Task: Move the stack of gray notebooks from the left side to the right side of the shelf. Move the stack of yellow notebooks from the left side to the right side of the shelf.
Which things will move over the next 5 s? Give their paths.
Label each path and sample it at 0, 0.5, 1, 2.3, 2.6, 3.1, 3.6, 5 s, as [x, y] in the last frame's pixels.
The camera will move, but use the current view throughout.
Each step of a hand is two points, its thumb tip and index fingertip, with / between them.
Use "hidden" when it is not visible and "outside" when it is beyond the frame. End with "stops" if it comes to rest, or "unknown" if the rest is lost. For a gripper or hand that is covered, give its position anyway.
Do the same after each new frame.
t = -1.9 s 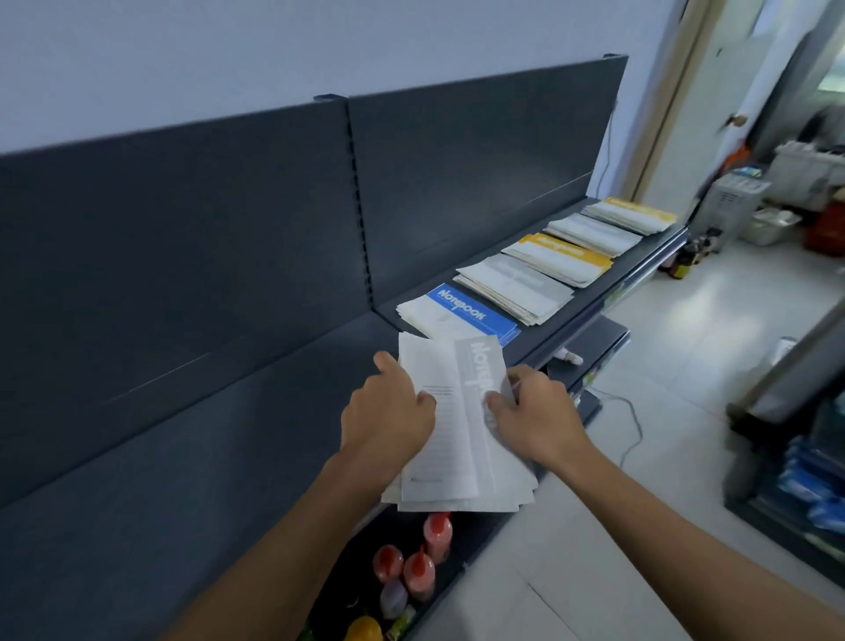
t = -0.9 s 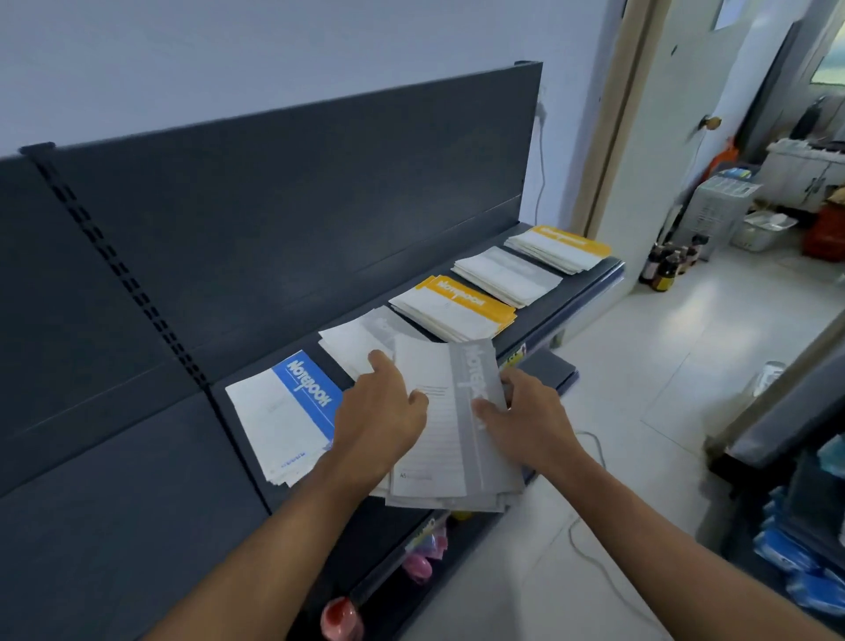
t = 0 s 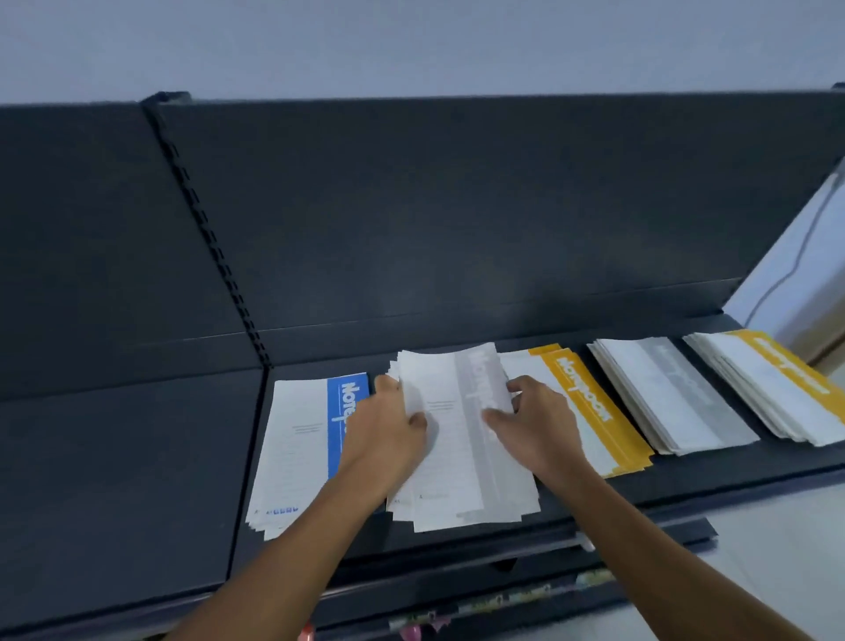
stack of gray notebooks: [462, 435] [456, 426] [448, 422] stops
left hand: [412, 408]/[397, 392] [415, 400]/[391, 390] [405, 393]/[390, 387] outside outside outside outside outside
right hand: [490, 409]/[503, 395] [479, 399]/[494, 396] [481, 374]/[482, 357] outside outside outside outside outside

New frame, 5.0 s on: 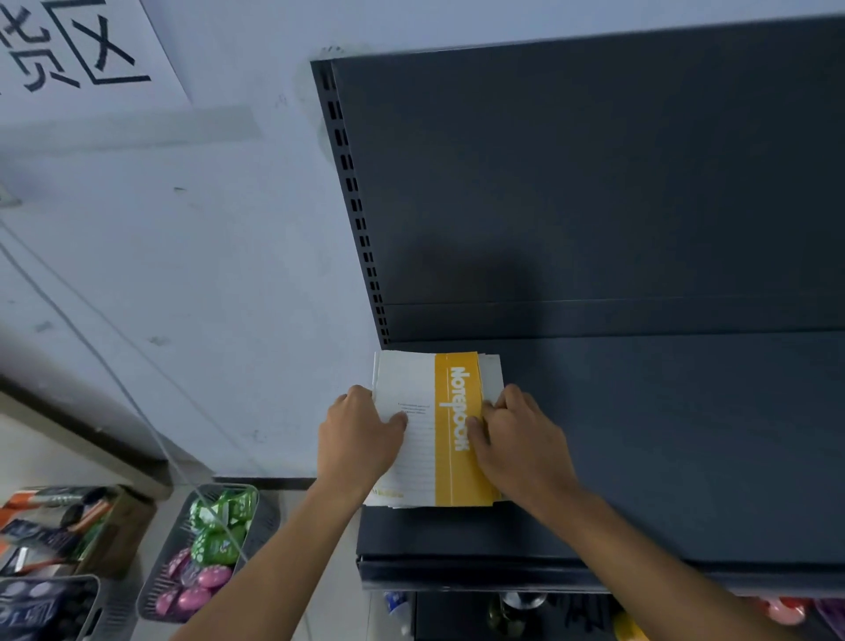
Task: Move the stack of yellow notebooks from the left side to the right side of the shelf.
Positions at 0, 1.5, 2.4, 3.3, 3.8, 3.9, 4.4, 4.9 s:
stack of yellow notebooks: [434, 428] [459, 401] outside outside outside outside outside outside
left hand: [397, 408]/[378, 406] [424, 363]/[406, 358] outside outside outside outside outside outside
right hand: [470, 408]/[481, 417] [491, 380]/[517, 375] outside outside outside outside outside outside

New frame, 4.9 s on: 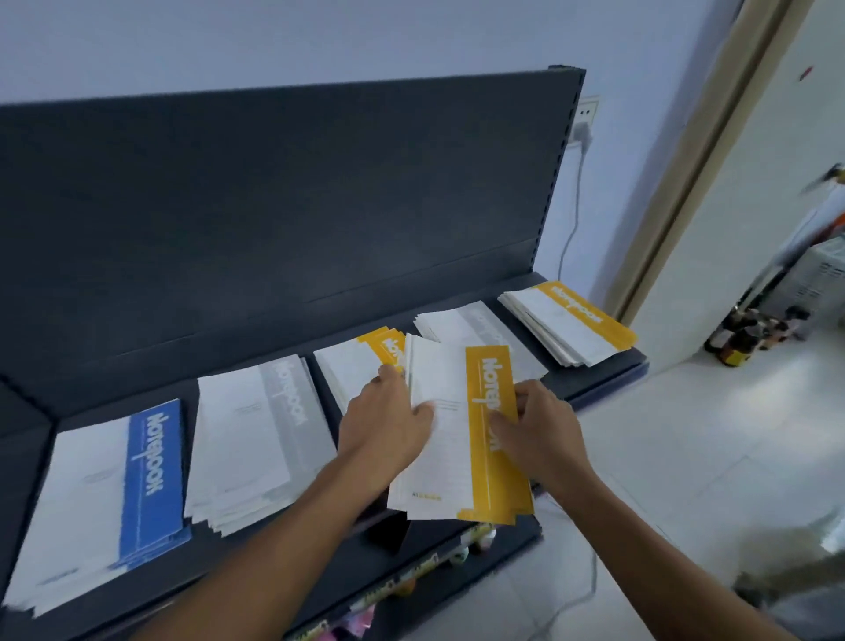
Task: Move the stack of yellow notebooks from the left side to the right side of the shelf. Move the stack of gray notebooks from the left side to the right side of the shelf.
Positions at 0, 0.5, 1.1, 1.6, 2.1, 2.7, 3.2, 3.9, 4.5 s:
stack of yellow notebooks: [459, 428] [400, 385] [392, 387] [385, 384] stops
left hand: [426, 395]/[397, 386] [357, 377]/[345, 383] [352, 372]/[324, 372] [172, 446]/[156, 448] outside unknown
right hand: [495, 408]/[505, 395] [424, 356]/[425, 349] [413, 353]/[416, 341] [225, 413]/[209, 404] outside outside unknown

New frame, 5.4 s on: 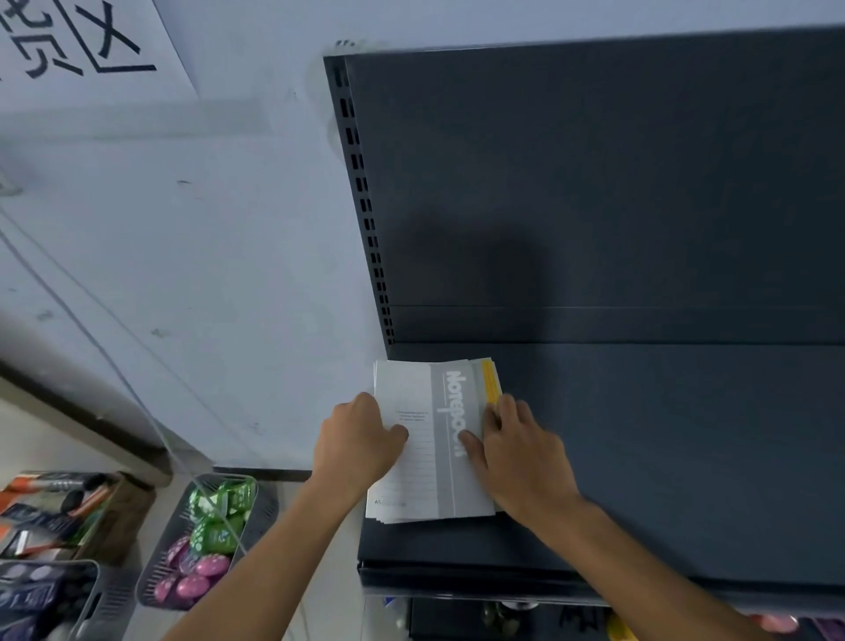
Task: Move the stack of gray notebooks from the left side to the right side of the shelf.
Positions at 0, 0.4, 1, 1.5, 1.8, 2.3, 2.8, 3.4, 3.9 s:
stack of gray notebooks: [430, 439] [416, 440] [440, 420] [565, 439] [738, 509] outside outside outside outside
left hand: [390, 425]/[373, 428] [368, 427]/[355, 433] [400, 403]/[397, 383] [526, 404]/[498, 371] [681, 454]/[640, 422] outside outside outside outside
right hand: [465, 429]/[493, 416] [474, 427]/[490, 423] [465, 400]/[486, 400] [610, 434]/[617, 434] [802, 518]/[808, 508] outside outside outside unknown

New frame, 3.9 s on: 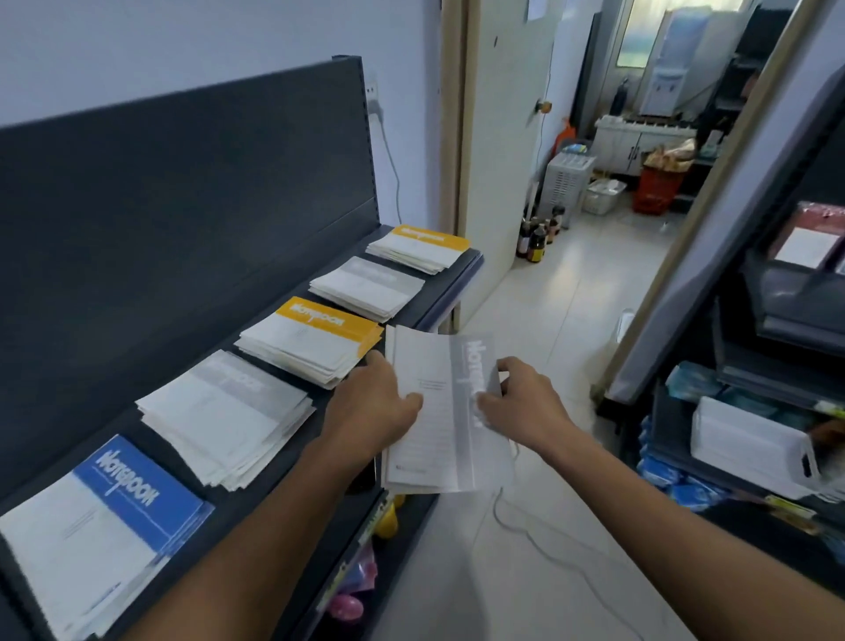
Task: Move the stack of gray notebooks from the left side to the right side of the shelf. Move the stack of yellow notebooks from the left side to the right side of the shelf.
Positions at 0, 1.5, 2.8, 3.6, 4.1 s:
stack of gray notebooks: [448, 411] [380, 285] [360, 277] stops
left hand: [419, 390]/[381, 368] [354, 274]/[351, 280] [273, 334]/[257, 343] outside unknown
right hand: [480, 394]/[489, 372] [399, 255]/[398, 258] [299, 300]/[300, 303] outside unknown

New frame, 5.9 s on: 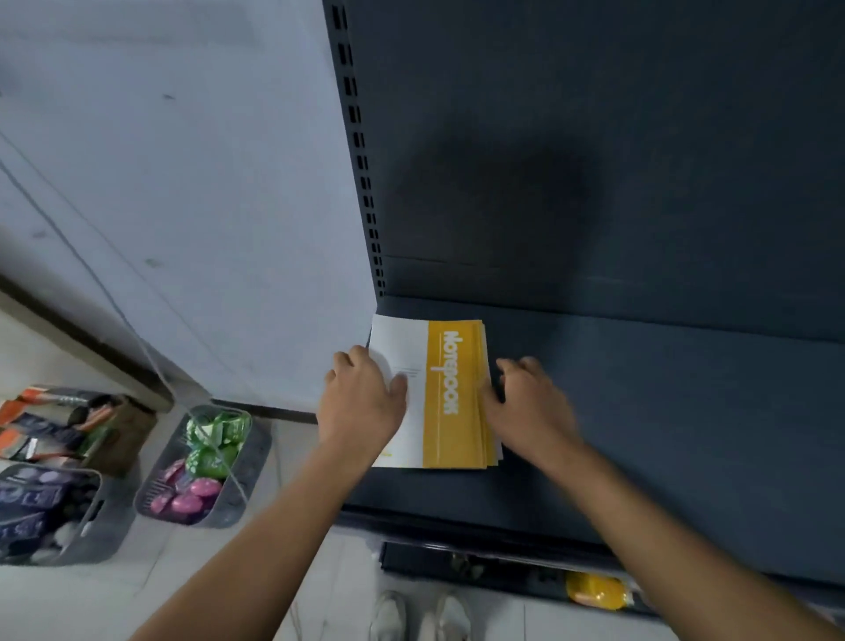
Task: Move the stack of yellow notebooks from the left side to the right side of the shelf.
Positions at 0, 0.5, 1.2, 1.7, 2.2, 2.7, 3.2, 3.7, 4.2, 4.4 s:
stack of yellow notebooks: [429, 393] [405, 399] [434, 381] [621, 427] outside outside outside outside outside outside
left hand: [400, 369]/[363, 356] [381, 373]/[355, 374] [396, 341]/[392, 324] [587, 370]/[565, 345] outside outside outside outside outside outside
right hand: [482, 377]/[493, 371] [432, 392]/[454, 380] [465, 366]/[477, 357] [684, 424]/[691, 439] outside outside outside outside unknown

